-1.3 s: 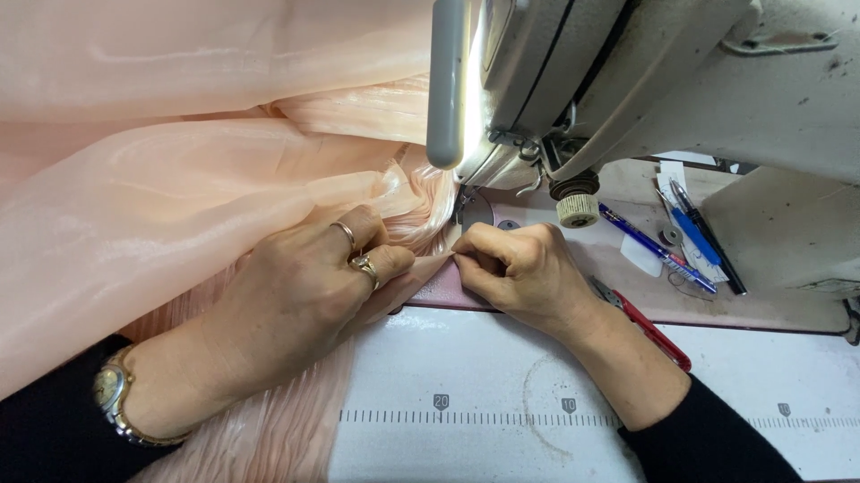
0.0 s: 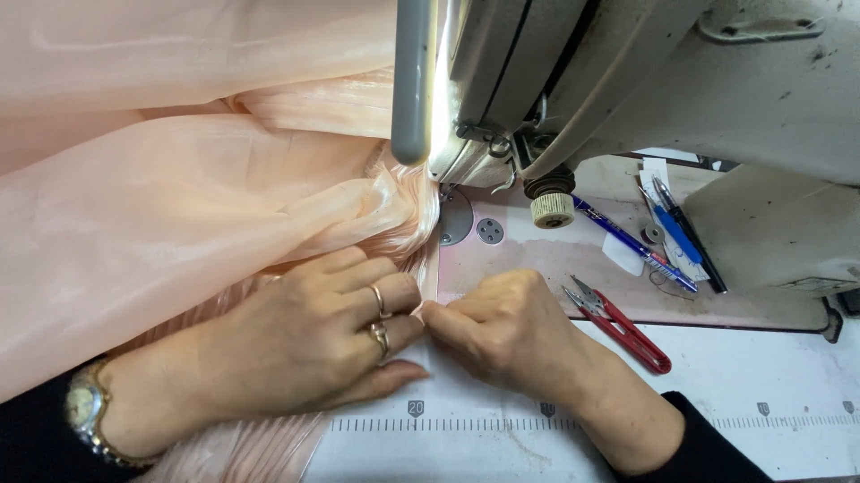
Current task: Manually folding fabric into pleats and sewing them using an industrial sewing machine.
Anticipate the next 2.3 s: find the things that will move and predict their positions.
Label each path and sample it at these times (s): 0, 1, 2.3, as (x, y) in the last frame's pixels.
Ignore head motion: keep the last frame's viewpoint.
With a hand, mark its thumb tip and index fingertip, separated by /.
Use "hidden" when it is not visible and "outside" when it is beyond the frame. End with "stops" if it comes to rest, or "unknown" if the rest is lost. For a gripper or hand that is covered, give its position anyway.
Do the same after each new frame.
peach pleated fabric: (383, 241) (394, 213) (392, 213)
left hand: (438, 377)/(404, 329) (420, 276)/(437, 241) (422, 266)/(441, 230)
right hand: (439, 308)/(448, 329) (426, 307)/(470, 326) (424, 303)/(459, 317)

